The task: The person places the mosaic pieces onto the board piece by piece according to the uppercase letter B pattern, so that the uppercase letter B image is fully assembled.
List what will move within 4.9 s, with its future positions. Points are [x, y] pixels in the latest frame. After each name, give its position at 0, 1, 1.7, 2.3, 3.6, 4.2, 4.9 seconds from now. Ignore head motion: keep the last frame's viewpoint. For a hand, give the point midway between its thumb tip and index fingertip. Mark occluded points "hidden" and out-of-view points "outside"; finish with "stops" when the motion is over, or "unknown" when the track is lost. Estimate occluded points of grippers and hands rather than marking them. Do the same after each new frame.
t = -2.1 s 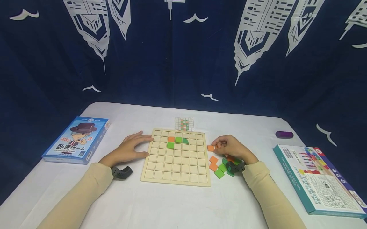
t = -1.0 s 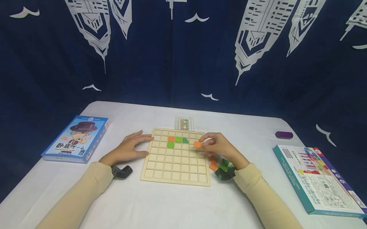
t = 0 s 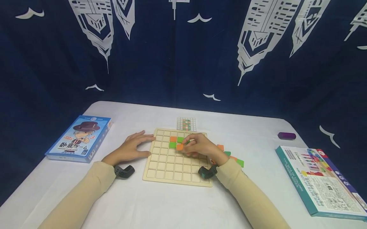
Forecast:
orange square tile: [179, 147] [172, 151] stops
right hand: [186, 148] [179, 152] [178, 153] [192, 147] [228, 161] [228, 174] [229, 176]

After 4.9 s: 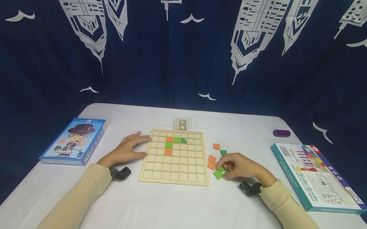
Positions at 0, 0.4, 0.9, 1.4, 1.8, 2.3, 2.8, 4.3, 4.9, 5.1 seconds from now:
light green square tile: [218, 174] [217, 174] [217, 171] [211, 164] [199, 158] [188, 153] [182, 151] [176, 152] stops
right hand: [225, 174] [224, 175] [223, 173] [217, 166] [205, 159] [194, 154] [188, 152] [183, 152] [203, 149] [211, 149]

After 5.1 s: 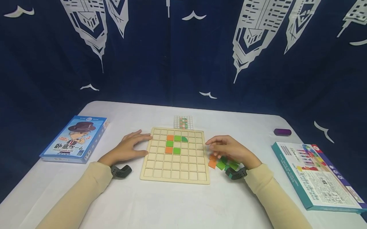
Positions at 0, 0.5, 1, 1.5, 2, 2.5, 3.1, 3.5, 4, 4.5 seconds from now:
dark green quarter-circle tile: [224, 151] [224, 151] [224, 151] [224, 151] [224, 152] [221, 149] [213, 148] [205, 147] [195, 148] [188, 149]
right hand: [212, 147] [225, 146] [227, 149] [228, 153] [229, 153] [226, 149] [218, 148] [211, 147] [201, 147] [193, 148]

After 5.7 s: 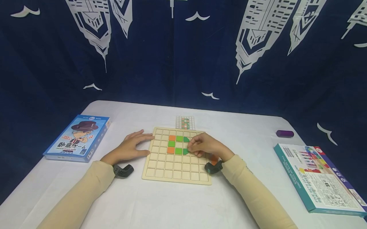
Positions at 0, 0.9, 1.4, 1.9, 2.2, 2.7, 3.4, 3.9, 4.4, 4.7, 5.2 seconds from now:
orange square tile: [215, 158] [215, 158] [215, 158] [215, 158] [215, 158] [215, 158] [208, 149] [199, 145] [190, 144] [188, 145] [187, 145]
right hand: [192, 150] [220, 149] [221, 151] [221, 158] [220, 158] [221, 159] [214, 151] [204, 147] [195, 145] [192, 145] [192, 146]

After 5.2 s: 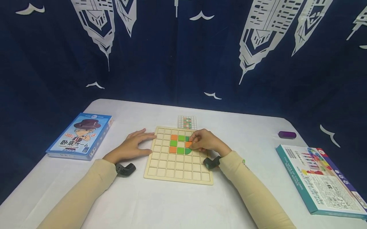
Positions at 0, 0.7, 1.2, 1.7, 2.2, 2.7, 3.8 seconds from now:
right hand: [193, 146] [206, 141] [221, 145] [231, 154] [229, 162] stops

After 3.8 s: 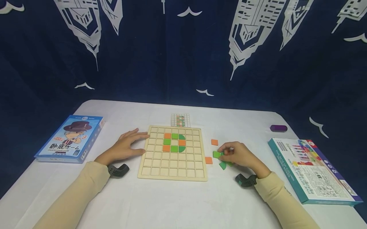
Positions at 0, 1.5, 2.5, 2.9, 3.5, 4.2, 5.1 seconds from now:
light green square tile: [217, 155] [187, 150] [168, 154] stops
right hand: [222, 156] [193, 152] [174, 156] [172, 156] [175, 154] [203, 139] [223, 133]

